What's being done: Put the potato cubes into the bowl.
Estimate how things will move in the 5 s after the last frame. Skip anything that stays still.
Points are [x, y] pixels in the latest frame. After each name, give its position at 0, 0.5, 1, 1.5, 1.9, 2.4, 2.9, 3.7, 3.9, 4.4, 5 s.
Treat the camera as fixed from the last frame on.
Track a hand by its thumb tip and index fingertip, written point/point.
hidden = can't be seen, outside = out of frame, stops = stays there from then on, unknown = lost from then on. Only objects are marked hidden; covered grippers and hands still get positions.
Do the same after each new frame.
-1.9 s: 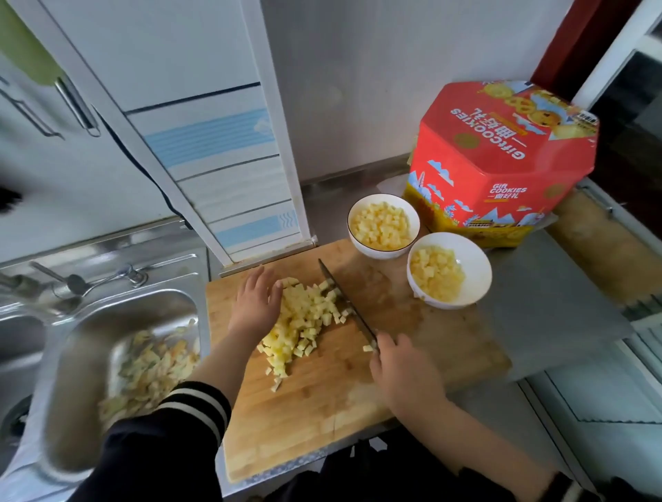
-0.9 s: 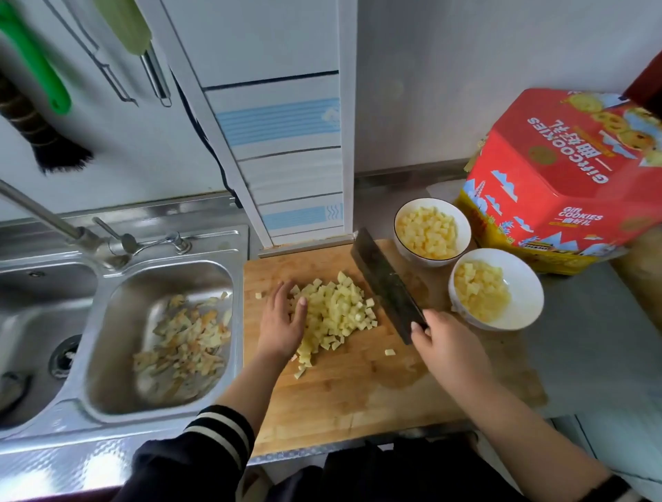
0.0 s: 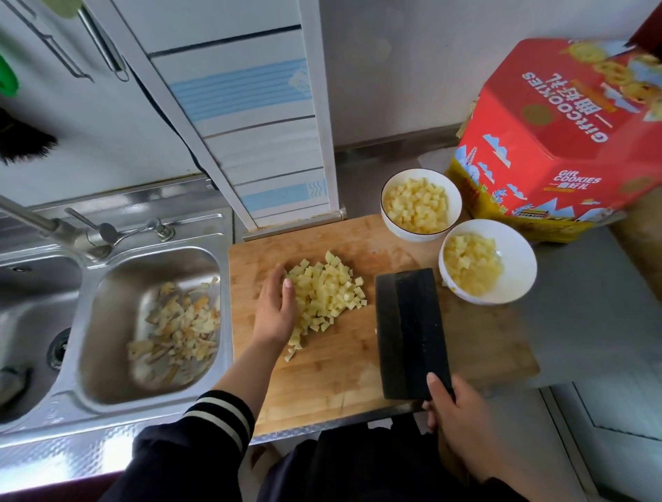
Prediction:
cleaver with wooden handle: [414, 342] [417, 350] [419, 351] [362, 309] [348, 305] [360, 307] [408, 303] [535, 321] [534, 314] [541, 315] [564, 326]
bunch of potato cubes: [331, 288] [331, 288] [331, 288] [328, 284] [323, 280] [335, 282] [381, 276] [502, 275] [508, 275] hidden hidden
left hand: [289, 277]/[283, 265] [302, 280]/[294, 265] [305, 278]/[295, 263] [306, 277]/[301, 261] [298, 268]/[297, 254] [271, 269]/[284, 259] [324, 257]/[340, 243] [540, 330]/[545, 299] [530, 305]/[526, 292] [522, 258]/[514, 258] [519, 260]/[516, 246]
right hand: [427, 375]/[427, 398] [427, 384]/[425, 409] [423, 386]/[423, 407] [358, 345]/[360, 349] [346, 337]/[345, 339] [363, 340]/[365, 335] [417, 339]/[413, 342] [519, 337]/[509, 340] [518, 334]/[514, 339] [541, 344]/[548, 354] [568, 361]/[580, 372]

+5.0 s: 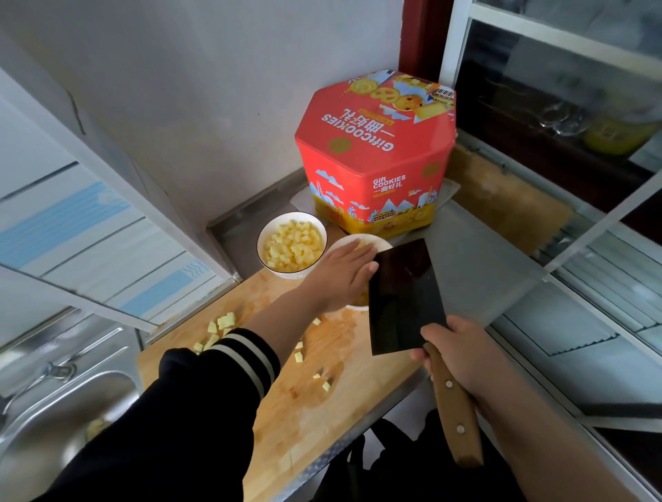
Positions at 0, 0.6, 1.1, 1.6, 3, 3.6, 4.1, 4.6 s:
cleaver with wooden handle: [409, 305] [360, 306] [368, 313] [347, 324] [314, 352] [267, 353] [252, 366] [267, 347]
bunch of potato cubes: [217, 330] [217, 330] [217, 330] [217, 330] [167, 390] [139, 384] [123, 386] [166, 354]
left hand: [373, 262]/[375, 248] [295, 320]/[295, 301] [313, 345]/[309, 336] [338, 395]/[339, 369] [217, 338]/[213, 330] [198, 356]/[208, 345] [162, 363]/[181, 349] [185, 361]/[191, 348]
right hand: [423, 333]/[431, 339] [380, 348]/[386, 352] [386, 351]/[399, 363] [364, 360]/[378, 371] [329, 372]/[340, 389] [278, 369]/[289, 367] [263, 378]/[270, 380] [280, 358]/[284, 366]

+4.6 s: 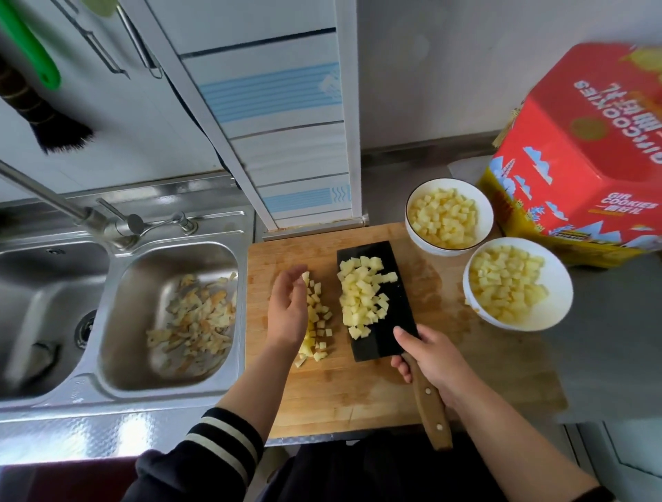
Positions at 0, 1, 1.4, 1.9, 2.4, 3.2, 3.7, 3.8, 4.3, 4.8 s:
cleaver with wooden handle: [381, 308] [534, 316] [560, 316] [563, 323] [596, 324] [622, 321] [485, 302] [436, 309] [390, 307] [367, 298]
bunch of potato cubes: [363, 293] [532, 286] [568, 287] [554, 311] [563, 309] hidden hidden hidden hidden hidden
bunch of potato cubes: [314, 326] [314, 326] [314, 326] [314, 326] [314, 326] [314, 326] [314, 326] [314, 326] [317, 343] [306, 346]
left hand: [301, 279]/[308, 270] [439, 222]/[456, 218] [567, 313]/[576, 272] [577, 293]/[581, 285] [564, 270]/[562, 265] [525, 310]/[542, 291] [328, 271]/[329, 261] [317, 282]/[315, 269] [322, 328]/[324, 311] [312, 301]/[314, 285]
right hand: [391, 327]/[388, 335] [533, 349]/[515, 357] [539, 339]/[519, 344] [541, 341]/[522, 353] [578, 353]/[556, 364] [607, 355]/[577, 365] [480, 356]/[483, 378] [442, 357]/[449, 380] [402, 332]/[404, 343] [384, 318]/[391, 327]

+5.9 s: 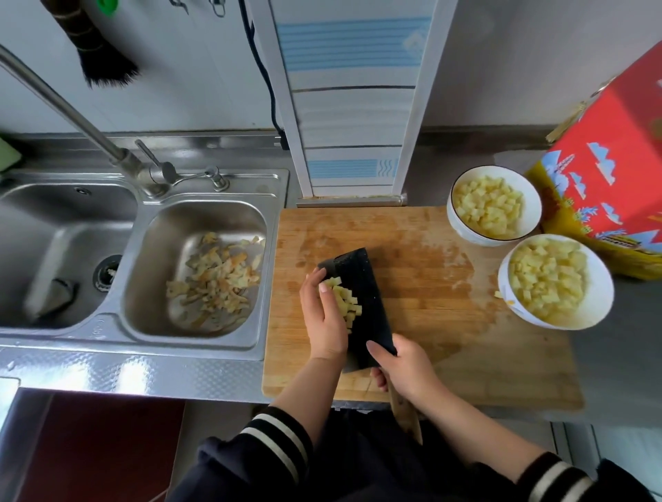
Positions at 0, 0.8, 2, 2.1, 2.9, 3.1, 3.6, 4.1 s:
cleaver with wooden handle: [362, 316] [435, 291] [564, 225] [567, 223] [597, 209] [628, 221] [595, 254] [414, 302]
bunch of potato cubes: [343, 303] [424, 266] [506, 222] [507, 218] hidden hidden hidden hidden
left hand: [324, 284]/[329, 269] [338, 233]/[349, 223] [519, 189]/[519, 180] [518, 184]/[513, 177] [497, 200]/[500, 194] [478, 264]/[483, 256] [453, 290]/[460, 264] [295, 285]/[297, 258]
right hand: [367, 340]/[375, 349] [441, 318]/[436, 329] [562, 250]/[554, 273] [567, 249]/[558, 272] [592, 241]/[578, 260] [611, 269]/[596, 293] [592, 306]/[575, 335] [430, 334]/[436, 349]

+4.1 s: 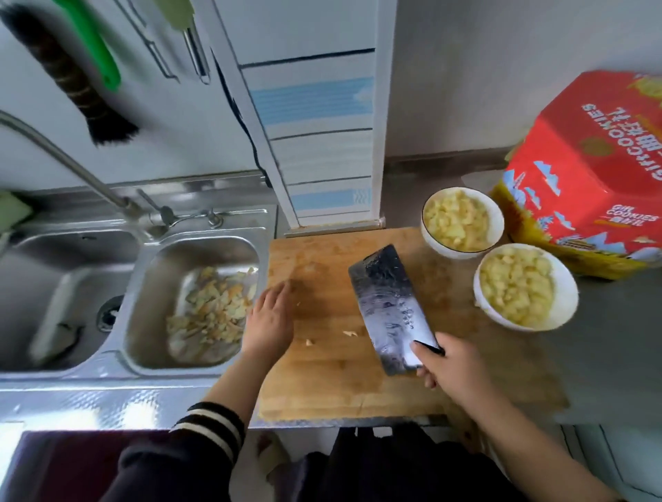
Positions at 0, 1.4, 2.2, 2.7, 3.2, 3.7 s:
cleaver with wooden handle: [396, 316] [358, 352] [615, 323] [646, 334] [426, 300] [364, 288]
left hand: [286, 309]/[287, 284] [308, 341]/[303, 312] [567, 298]/[556, 258] [524, 293]/[538, 281] [322, 293]/[327, 292] [286, 309]/[290, 301]
right hand: [414, 345]/[420, 359] [371, 377]/[388, 362] [615, 357]/[601, 373] [646, 363]/[625, 394] [450, 353]/[443, 314] [395, 335]/[378, 306]

